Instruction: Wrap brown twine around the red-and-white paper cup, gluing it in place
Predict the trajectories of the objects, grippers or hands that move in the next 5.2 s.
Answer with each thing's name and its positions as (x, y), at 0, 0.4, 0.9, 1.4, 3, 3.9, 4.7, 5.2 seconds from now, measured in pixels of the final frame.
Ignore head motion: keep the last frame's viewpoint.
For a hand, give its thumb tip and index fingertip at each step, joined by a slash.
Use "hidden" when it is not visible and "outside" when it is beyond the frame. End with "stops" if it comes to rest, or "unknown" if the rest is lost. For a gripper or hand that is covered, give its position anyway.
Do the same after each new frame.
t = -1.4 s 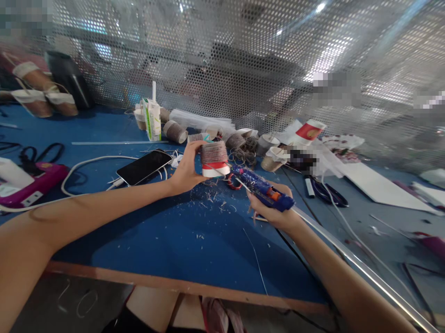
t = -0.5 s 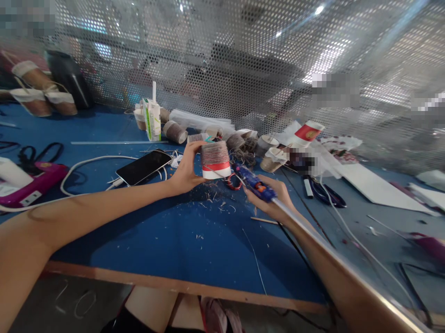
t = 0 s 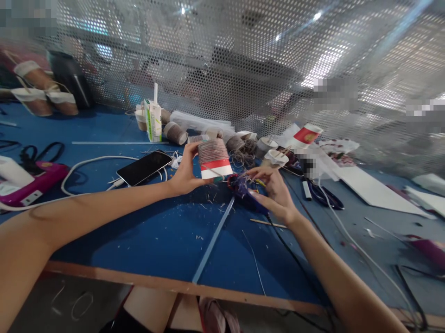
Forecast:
red-and-white paper cup wrapped in twine: (214, 159) (216, 160) (219, 170) (196, 152) (215, 177) (218, 175) stops
brown twine strand: (217, 191) (215, 197) (243, 178) (235, 166) (239, 190) (236, 213) (236, 214) (239, 217)
left hand: (216, 181)/(204, 143) (217, 182)/(206, 144) (214, 185)/(215, 155) (190, 149)/(194, 145) (208, 187)/(214, 158) (216, 193)/(219, 158) (218, 190)/(217, 156) (217, 191)/(218, 154)
right hand: (250, 191)/(255, 180) (229, 205)/(238, 197) (260, 183)/(269, 183) (282, 181)/(279, 190) (241, 190)/(253, 172) (248, 216)/(248, 210) (241, 208)/(245, 214) (268, 197)/(262, 210)

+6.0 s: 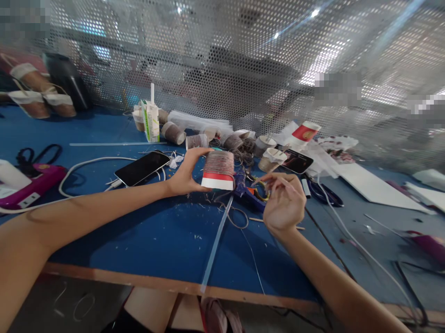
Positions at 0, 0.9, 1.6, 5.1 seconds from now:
red-and-white paper cup wrapped in twine: (218, 170) (218, 172) (219, 184) (220, 171)
left hand: (215, 191)/(212, 151) (215, 188)/(212, 152) (213, 207)/(222, 160) (214, 185)/(212, 151)
right hand: (286, 180)/(276, 190) (263, 189)/(259, 179) (224, 200)/(245, 175) (246, 197)/(237, 168)

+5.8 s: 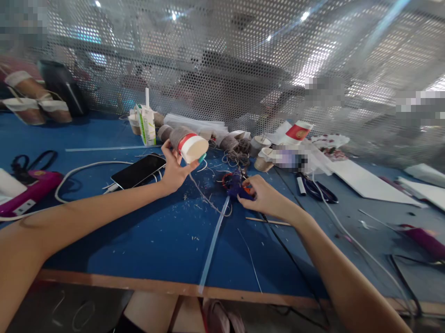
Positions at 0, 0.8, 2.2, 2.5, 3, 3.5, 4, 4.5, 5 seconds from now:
red-and-white paper cup wrapped in twine: (189, 145) (206, 159) (210, 163) (209, 163) (209, 163) (208, 162) (209, 162) (204, 155) (202, 153)
blue hot glue gun: (238, 187) (249, 186) (240, 196) (243, 195) (247, 195) (250, 192) (250, 188) (240, 187) (235, 189)
brown twine strand: (207, 198) (236, 217) (235, 232) (235, 231) (235, 230) (234, 227) (233, 226) (216, 216) (210, 206)
left hand: (200, 163)/(175, 140) (199, 169)/(199, 144) (204, 173)/(204, 150) (204, 173)/(204, 149) (203, 173)/(203, 149) (208, 174)/(199, 148) (209, 174)/(199, 148) (206, 173)/(191, 144) (206, 171)/(188, 142)
right hand: (239, 198)/(243, 190) (238, 195)/(239, 193) (231, 197)/(243, 204) (233, 198)/(245, 202) (239, 197)/(248, 202) (242, 193)/(250, 200) (243, 189)/(253, 197) (242, 196)/(240, 176) (217, 207)/(228, 205)

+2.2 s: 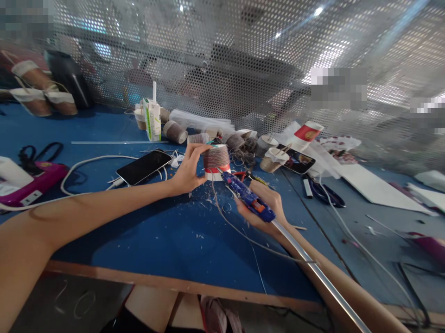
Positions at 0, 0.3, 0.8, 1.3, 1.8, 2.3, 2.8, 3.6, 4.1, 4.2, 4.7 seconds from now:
red-and-white paper cup wrapped in twine: (216, 162) (216, 162) (215, 161) (215, 161) (216, 161) (211, 153) (209, 151) (211, 158) (212, 162) (213, 164) (216, 170)
blue hot glue gun: (249, 197) (252, 196) (256, 196) (259, 193) (258, 189) (246, 187) stops
brown twine strand: (240, 232) (240, 232) (240, 231) (240, 227) (239, 226) (221, 216) (215, 205) (247, 178) (246, 198) (247, 198) (242, 200)
left hand: (209, 171)/(212, 148) (210, 171)/(211, 147) (209, 171)/(210, 147) (214, 172)/(207, 146) (215, 173)/(207, 146) (213, 171)/(198, 141) (211, 169)/(195, 139) (207, 181)/(203, 142) (207, 183)/(208, 144) (209, 184)/(210, 145) (213, 186)/(217, 152)
right hand: (238, 197)/(250, 204) (240, 198)/(253, 203) (246, 197)/(256, 203) (249, 193)/(257, 201) (250, 190)/(260, 198) (248, 196)/(246, 176) (224, 207)/(235, 206) (264, 171)/(276, 175) (261, 176)/(267, 179) (255, 184)/(260, 182) (239, 195)/(243, 197)

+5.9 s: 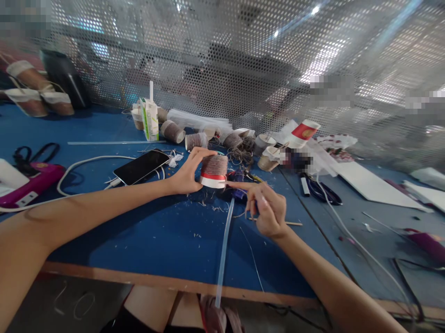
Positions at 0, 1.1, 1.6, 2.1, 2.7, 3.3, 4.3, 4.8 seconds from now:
red-and-white paper cup wrapped in twine: (214, 171) (216, 174) (217, 173) (220, 175) (220, 181) (218, 168) (218, 172) (218, 172)
left hand: (208, 180)/(217, 154) (204, 180)/(221, 159) (205, 180)/(219, 158) (213, 189)/(216, 157) (211, 199)/(220, 160) (213, 187)/(212, 153) stops

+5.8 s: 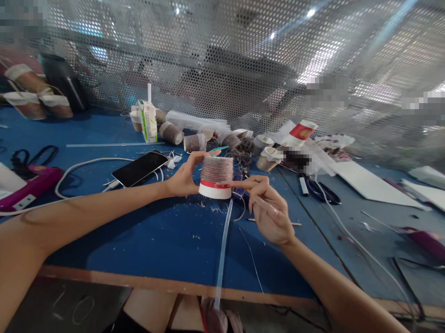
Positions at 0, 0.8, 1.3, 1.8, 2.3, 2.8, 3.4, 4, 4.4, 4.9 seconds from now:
red-and-white paper cup wrapped in twine: (216, 178) (217, 181) (218, 182) (189, 143) (203, 150) (211, 160) (212, 164) (211, 163) (211, 169) (213, 168)
blue hot glue gun: (241, 191) (241, 191) (241, 191) (241, 191) (240, 190) (262, 182) (255, 196) stops
brown twine strand: (243, 208) hidden hidden (209, 176) (207, 191) (231, 209) (230, 223) (230, 218) (231, 221) (232, 225)
left hand: (214, 196)/(211, 159) (210, 208)/(215, 163) (215, 199)/(223, 163) (186, 144)/(176, 140) (206, 170)/(192, 137) (208, 178)/(203, 143) (208, 179)/(206, 148) (204, 176)/(208, 145) (206, 182)/(210, 153) (209, 183)/(209, 153)
right hand: (261, 200)/(255, 209) (224, 202)/(244, 173) (231, 193)/(243, 176) (254, 170)/(255, 169) (245, 200)/(244, 191) (250, 188)/(253, 186) (241, 197)/(251, 200) (238, 199)/(240, 196) (237, 200)/(240, 195) (241, 197)/(242, 195)

